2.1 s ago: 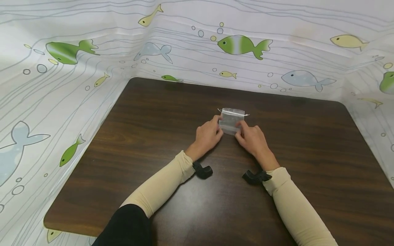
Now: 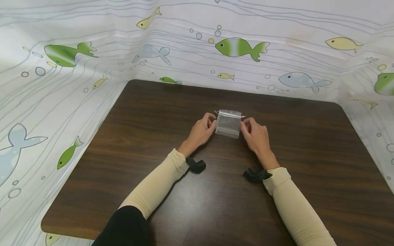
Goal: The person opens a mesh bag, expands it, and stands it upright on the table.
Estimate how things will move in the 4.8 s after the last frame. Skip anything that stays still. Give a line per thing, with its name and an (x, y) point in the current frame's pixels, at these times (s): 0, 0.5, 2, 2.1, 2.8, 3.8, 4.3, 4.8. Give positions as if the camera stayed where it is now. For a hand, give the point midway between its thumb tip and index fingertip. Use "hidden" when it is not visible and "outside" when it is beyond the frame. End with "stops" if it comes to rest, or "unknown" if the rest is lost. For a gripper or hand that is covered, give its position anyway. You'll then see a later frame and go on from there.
translucent white mesh drawstring bag: (228, 124) (230, 127) (226, 137) (227, 139) (223, 136) (233, 120) (238, 121) (238, 122)
left hand: (213, 119) (216, 125) (224, 125) (225, 127) (222, 131) (217, 123) (222, 127) (220, 127)
right hand: (239, 125) (241, 123) (234, 134) (234, 134) (227, 135) (240, 123) (248, 117) (248, 117)

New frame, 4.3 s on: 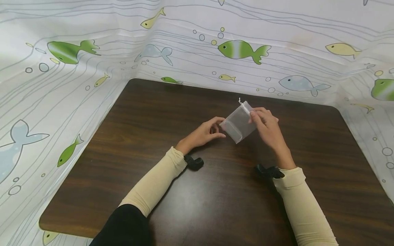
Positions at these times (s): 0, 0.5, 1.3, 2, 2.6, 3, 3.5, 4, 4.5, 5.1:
translucent white mesh drawstring bag: (239, 122) (239, 123) (228, 113) (227, 122) (227, 126) (228, 125) (229, 121) (234, 117) stops
left hand: (223, 128) (221, 127) (212, 117) (212, 132) (214, 137) (213, 126) (216, 123) (218, 119) (216, 124) (216, 124)
right hand: (249, 118) (249, 118) (234, 128) (238, 131) (236, 137) (241, 127) (237, 123) (240, 123) (239, 126) (239, 126)

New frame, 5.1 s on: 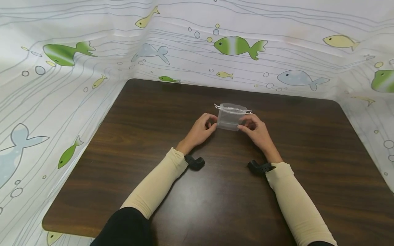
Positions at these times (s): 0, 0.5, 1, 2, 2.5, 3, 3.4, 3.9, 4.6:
translucent white mesh drawstring bag: (231, 117) (231, 117) (231, 117) (227, 115) (222, 118) (225, 120) (230, 120) (228, 121) (227, 122)

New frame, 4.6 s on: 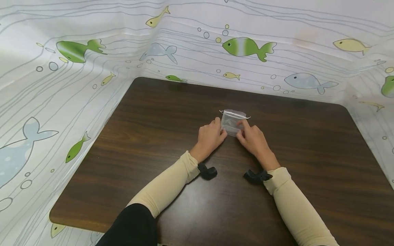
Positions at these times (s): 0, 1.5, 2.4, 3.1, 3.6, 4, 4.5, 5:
left hand: (217, 128) (217, 130) (220, 117) (218, 121) (217, 123) (218, 123) (221, 128) (221, 129)
right hand: (237, 128) (239, 128) (240, 120) (242, 124) (242, 126) (242, 126) (244, 119) (234, 129)

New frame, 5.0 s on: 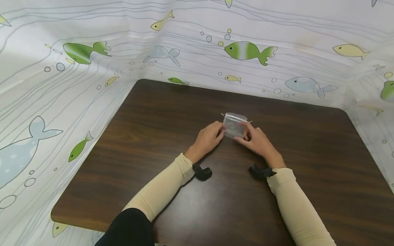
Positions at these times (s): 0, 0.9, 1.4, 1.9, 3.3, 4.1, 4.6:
translucent white mesh drawstring bag: (234, 126) (229, 124) (230, 125) (230, 124) (233, 117) (233, 119) (237, 127)
left hand: (223, 130) (221, 124) (220, 123) (218, 123) (218, 121) (217, 120) (222, 125)
right hand: (235, 131) (237, 130) (235, 131) (236, 131) (239, 125) (241, 125) (245, 121)

